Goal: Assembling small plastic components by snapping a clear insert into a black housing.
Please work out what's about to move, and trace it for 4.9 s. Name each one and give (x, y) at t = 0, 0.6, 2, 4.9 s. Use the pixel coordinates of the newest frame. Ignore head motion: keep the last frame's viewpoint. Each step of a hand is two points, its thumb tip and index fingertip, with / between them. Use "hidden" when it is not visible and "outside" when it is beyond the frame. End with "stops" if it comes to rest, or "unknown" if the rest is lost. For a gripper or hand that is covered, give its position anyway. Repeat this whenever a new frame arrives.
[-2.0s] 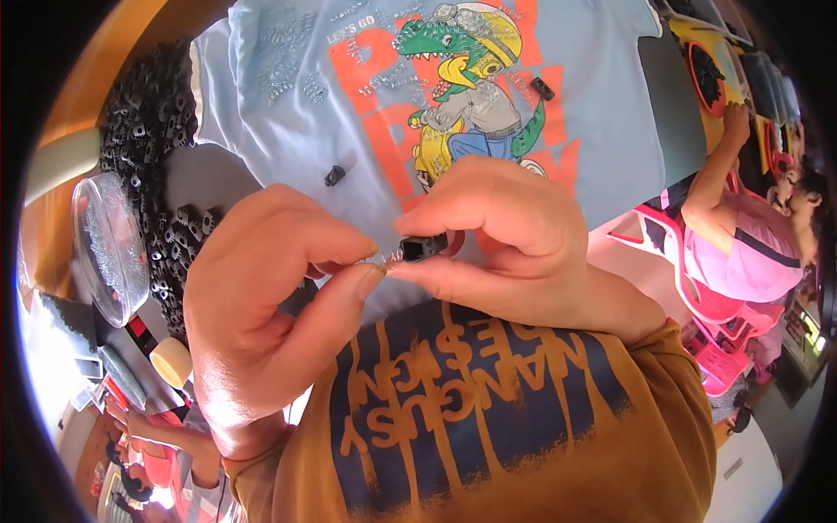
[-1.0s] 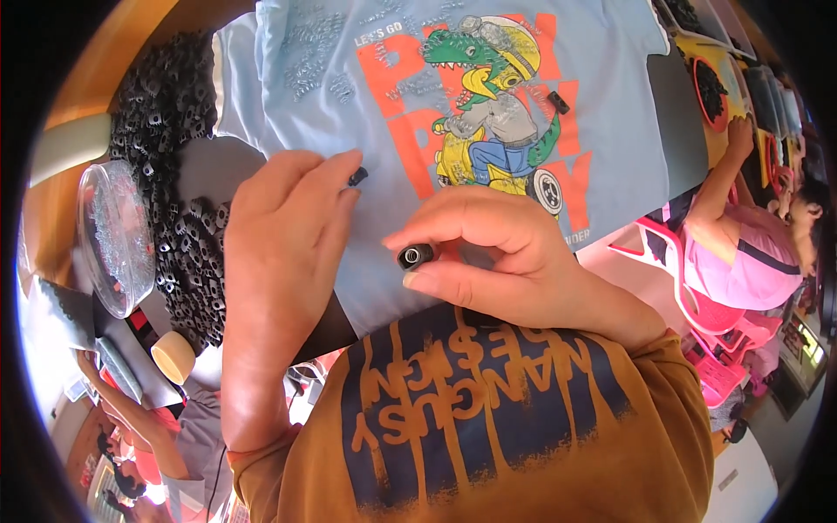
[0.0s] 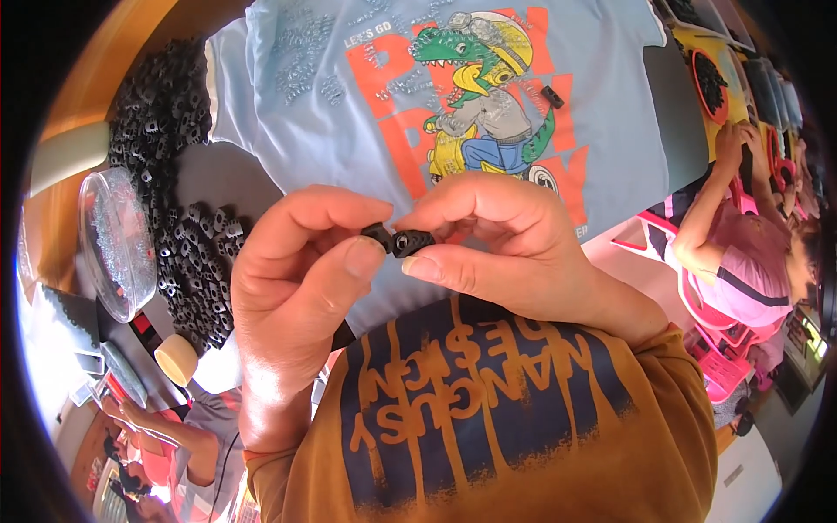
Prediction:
black plastic housing: (413, 243) (415, 257) (407, 262) hidden
small black plastic insert: (377, 237) (387, 253) hidden hidden
left hand: (366, 254)/(371, 214) (366, 263)/(374, 233) (412, 273)/(397, 241) (248, 245)/(232, 223)
right hand: (422, 273)/(400, 239) (425, 282)/(410, 254) (417, 283)/(402, 262) unknown

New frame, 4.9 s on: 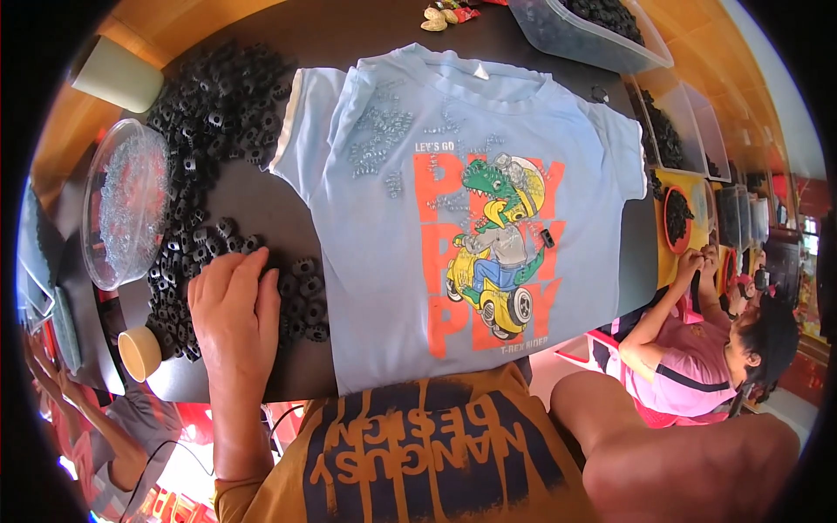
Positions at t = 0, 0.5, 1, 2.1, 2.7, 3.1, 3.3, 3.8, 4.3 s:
black plastic housing: hidden hidden (335, 332) (408, 332) (408, 330) (410, 327) stops
left hand: (267, 279)/(261, 253) (252, 262)/(247, 242) (310, 329)/(318, 316) (350, 218)/(365, 191) (381, 202)/(369, 199) (374, 195)/(368, 188) (358, 206)/(360, 201) (361, 221)/(360, 216) (387, 250)/(386, 221)

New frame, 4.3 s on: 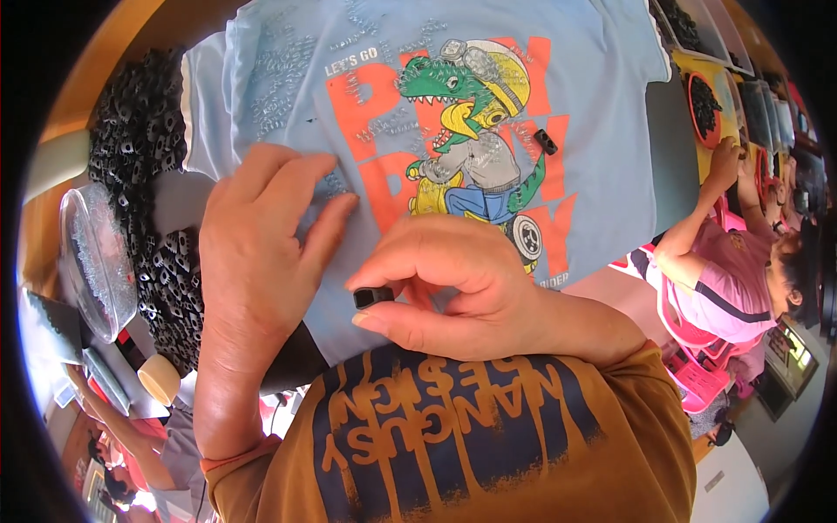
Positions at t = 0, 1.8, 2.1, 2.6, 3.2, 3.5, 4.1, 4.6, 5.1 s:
black plastic housing: (373, 297) hidden (395, 288) (399, 277) (390, 269) (390, 273) (384, 277) (375, 294) (377, 297)
small metal spring: hidden hidden (391, 287) (399, 275) (389, 268) (389, 273) (380, 277) (366, 296) (366, 297)
small black plastic insert: hidden hidden hidden hidden hidden hidden hidden (326, 301) (346, 298)
left hand: (335, 204)/(321, 171) (357, 320)/(363, 276) (338, 327)/(338, 312) (290, 318)/(275, 294) (181, 240)/(174, 214) (209, 226)/(195, 185) (161, 182)/(157, 171) (308, 311)/(319, 279) (328, 310)/(335, 281)
right hand: (373, 319)/(357, 289) (383, 306)/(374, 280) (390, 307)/(372, 273) (391, 301)/(375, 266) (384, 295)/(372, 261) (384, 295)/(371, 266) (376, 297)/(366, 267) (381, 311)/(363, 281) (378, 314)/(365, 290)

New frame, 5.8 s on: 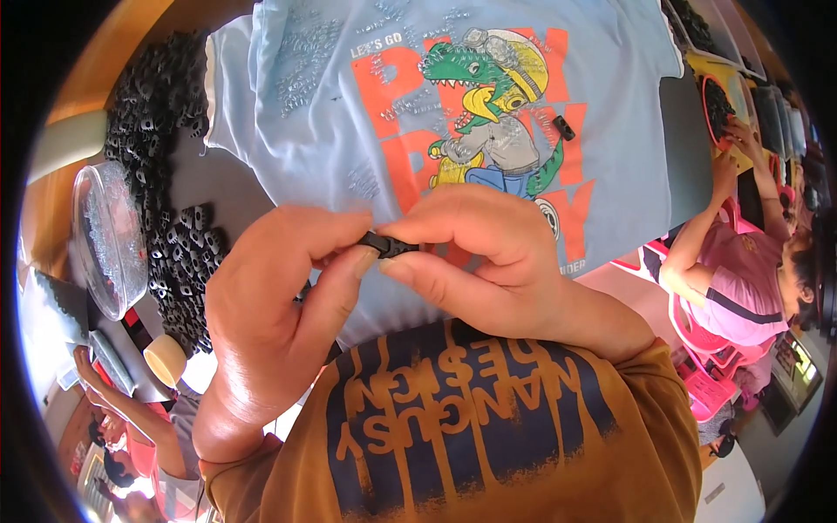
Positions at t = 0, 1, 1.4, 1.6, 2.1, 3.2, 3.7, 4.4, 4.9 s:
black plastic housing: (396, 248) (433, 202) hidden hidden hidden hidden hidden hidden hidden
black plastic housing: hidden hidden hidden hidden (205, 203) (377, 300) (409, 265) (418, 258) (426, 255)
left hand: (348, 262)/(354, 222) (364, 286)/(344, 232) (358, 317)/(351, 296) (302, 306)/(287, 284) (198, 223)/(187, 203) (354, 319)/(339, 258) (331, 211)/(334, 187) (341, 177)/(350, 149) (341, 229)/(349, 213)
right hand: (400, 272)/(387, 244) (443, 228)/(415, 179) unknown

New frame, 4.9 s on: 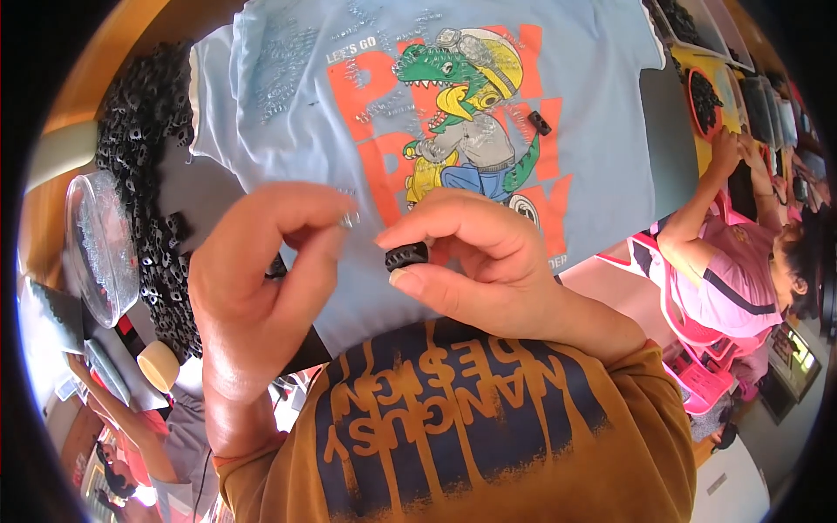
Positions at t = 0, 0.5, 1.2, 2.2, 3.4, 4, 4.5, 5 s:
black plastic housing: (407, 256) (394, 278) hidden (392, 273) (395, 277) (395, 273) (387, 261) (380, 275)
small metal spring: (349, 220) (389, 287) hidden (391, 273) (397, 276) (395, 273) (382, 262) (370, 276)
small black plastic insert: hidden hidden hidden hidden hidden (186, 158) (238, 194) (350, 281)
left hand: (322, 233)/(328, 217) (357, 302)/(365, 280) (365, 302)/(383, 281) (208, 244)/(194, 221) (177, 197)/(178, 148) (180, 173)/(174, 152) (229, 215)/(231, 189) (328, 288)/(336, 269)
right hand: (405, 288)/(383, 250) (397, 290)/(371, 266) (398, 279)/(371, 263) (384, 295)/(369, 264) (388, 292)/(373, 264) (388, 294)/(376, 262) (390, 285)/(375, 256) (387, 298)/(367, 266)

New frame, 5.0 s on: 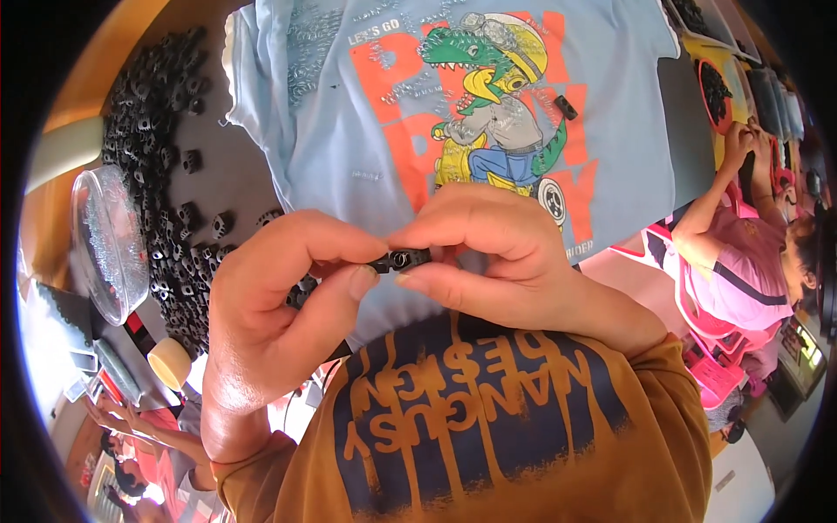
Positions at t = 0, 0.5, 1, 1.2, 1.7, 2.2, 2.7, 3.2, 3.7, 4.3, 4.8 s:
black plastic housing: (409, 259) (409, 267) (416, 270) (422, 264) (410, 257) (426, 262) (495, 98) hidden hidden hidden hidden
black plastic housing: hidden hidden hidden hidden hidden hidden hidden hidden (194, 157) (345, 270) (389, 263)
left hand: (355, 272)/(364, 252) (358, 274)/(376, 256) (370, 277)/(396, 261) (372, 275)/(401, 257) (377, 287)/(389, 230) (409, 272)/(410, 248) (387, 282)/(368, 234) (332, 296)/(319, 269) (194, 171)/(185, 151) (332, 289)/(324, 210) (343, 287)/(343, 256)
right hand: (416, 283)/(397, 249) (411, 290)/(400, 266) (415, 288)/(409, 268) (415, 283)/(408, 264) (418, 285)/(407, 259) (426, 286)/(415, 268) (486, 127)/(468, 71) unknown

